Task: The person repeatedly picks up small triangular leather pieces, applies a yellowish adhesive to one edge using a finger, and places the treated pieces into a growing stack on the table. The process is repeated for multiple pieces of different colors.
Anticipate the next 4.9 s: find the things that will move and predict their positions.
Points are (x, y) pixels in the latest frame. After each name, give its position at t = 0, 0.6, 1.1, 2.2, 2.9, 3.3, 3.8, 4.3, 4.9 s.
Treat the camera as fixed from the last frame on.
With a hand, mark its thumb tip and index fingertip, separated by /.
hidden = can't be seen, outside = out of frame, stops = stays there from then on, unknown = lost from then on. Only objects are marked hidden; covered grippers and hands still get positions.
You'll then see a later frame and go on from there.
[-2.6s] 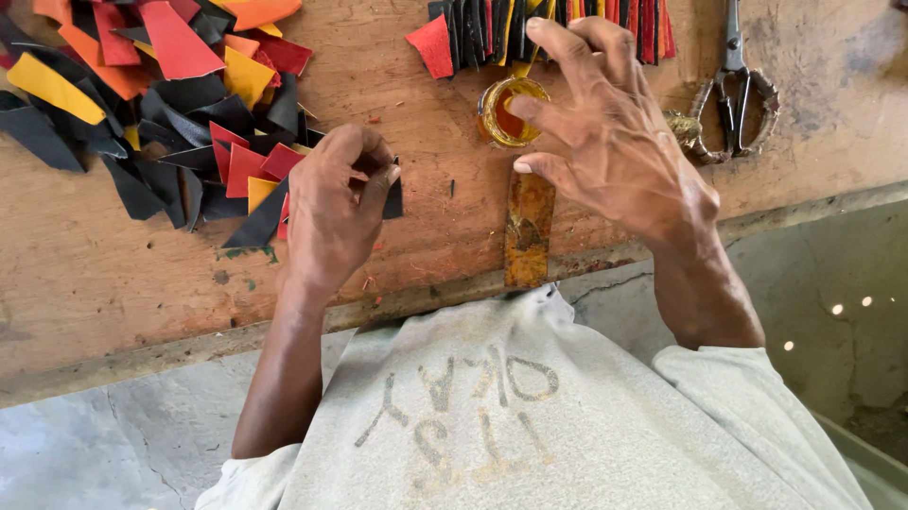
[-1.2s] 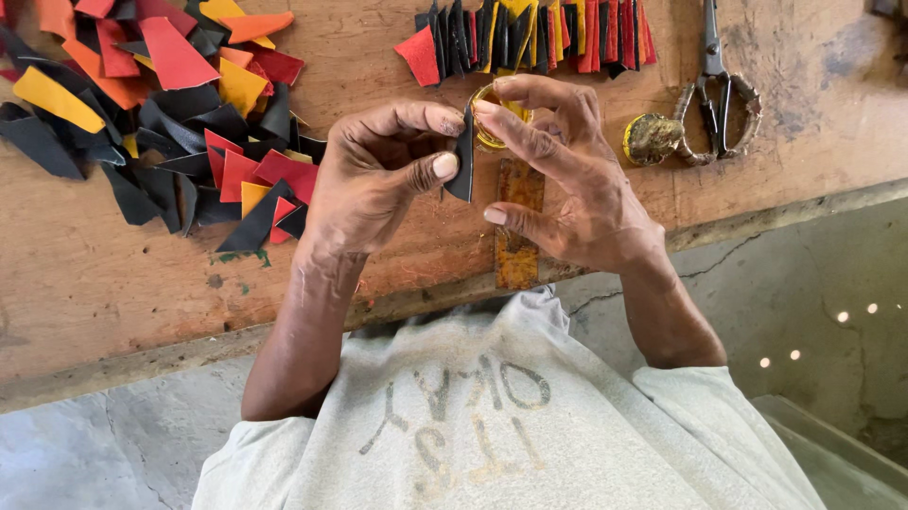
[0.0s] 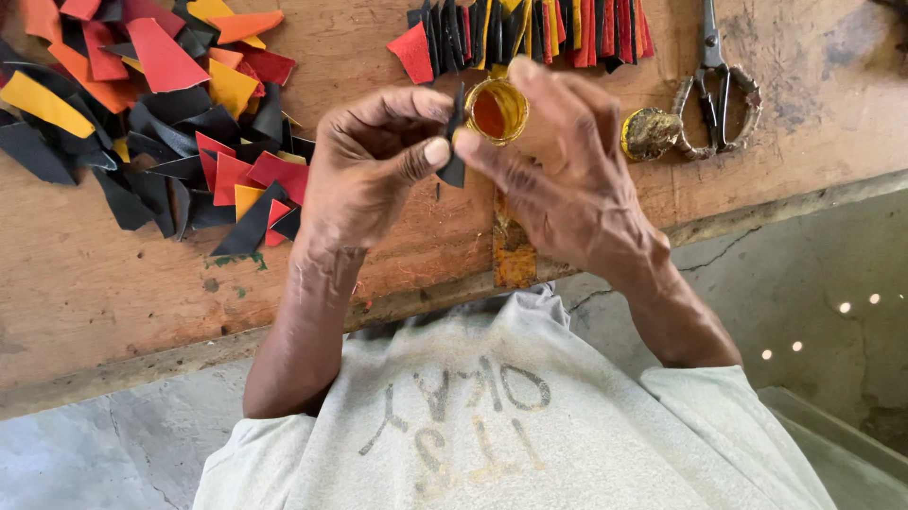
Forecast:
black leather piece: (454, 142) (431, 149) (407, 119) (449, 112) (428, 90) (431, 115) (419, 49) (426, 36) (426, 43)
left hand: (442, 149)/(439, 108) (419, 160)/(420, 96) (407, 134)/(393, 111) (431, 126)/(440, 96) (414, 108)/(417, 79) (426, 131)/(415, 108) (395, 63)/(396, 43) (412, 57)/(404, 43) (422, 61)/(412, 42)
right hand: (492, 174)/(468, 154) (524, 175)/(515, 116) (534, 174)/(531, 126) (480, 224)/(473, 137) (473, 205)/(453, 174) (526, 106)/(531, 33) (559, 130)/(581, 58) (551, 131)/(568, 61) (537, 139)/(555, 66)

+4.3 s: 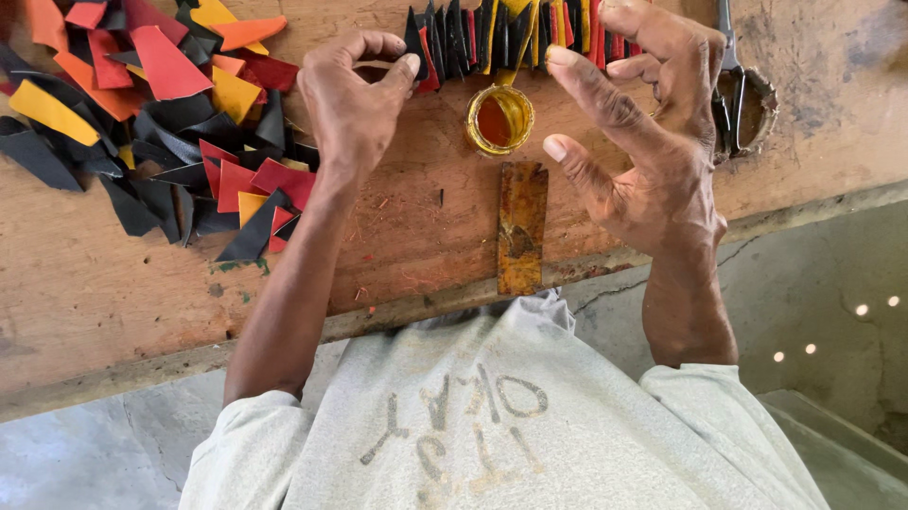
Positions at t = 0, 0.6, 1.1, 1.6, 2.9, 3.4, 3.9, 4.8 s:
black leather piece: (413, 41) (414, 48) (406, 61) stops
red leather piece: (285, 181) (285, 181) (285, 181) (285, 181) (285, 181) (285, 181) (285, 181) (346, 151)
left hand: (408, 58)/(399, 44) (418, 62)/(407, 44) (360, 27)/(359, 45) (210, 18)/(200, 56) unknown
right hand: (544, 135)/(559, 64) (531, 143)/(546, 69) (548, 136)/(567, 55) (547, 141)/(571, 54) (527, 163)/(519, 93) (503, 179)/(546, 38) (503, 167)/(551, 29) (514, 176)/(520, 89)

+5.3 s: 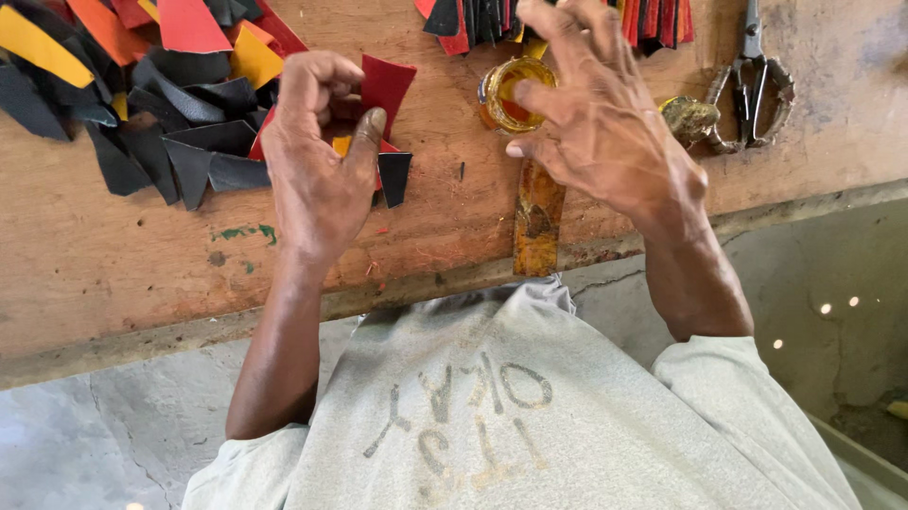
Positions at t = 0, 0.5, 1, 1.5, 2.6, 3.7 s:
red leather piece: (384, 89) (420, 96) (465, 117) (455, 99) (425, 99) (466, 103)
left hand: (380, 110)/(361, 86) (412, 108)/(405, 57) (443, 116)/(443, 99) (443, 118)/(438, 75) (416, 120)/(414, 73) (433, 136)/(421, 101)
right hand: (510, 154)/(517, 102) (541, 150)/(557, 78) (479, 201)/(496, 88) (489, 207)/(486, 129) (531, 143)/(513, 86) (477, 202)/(492, 88)

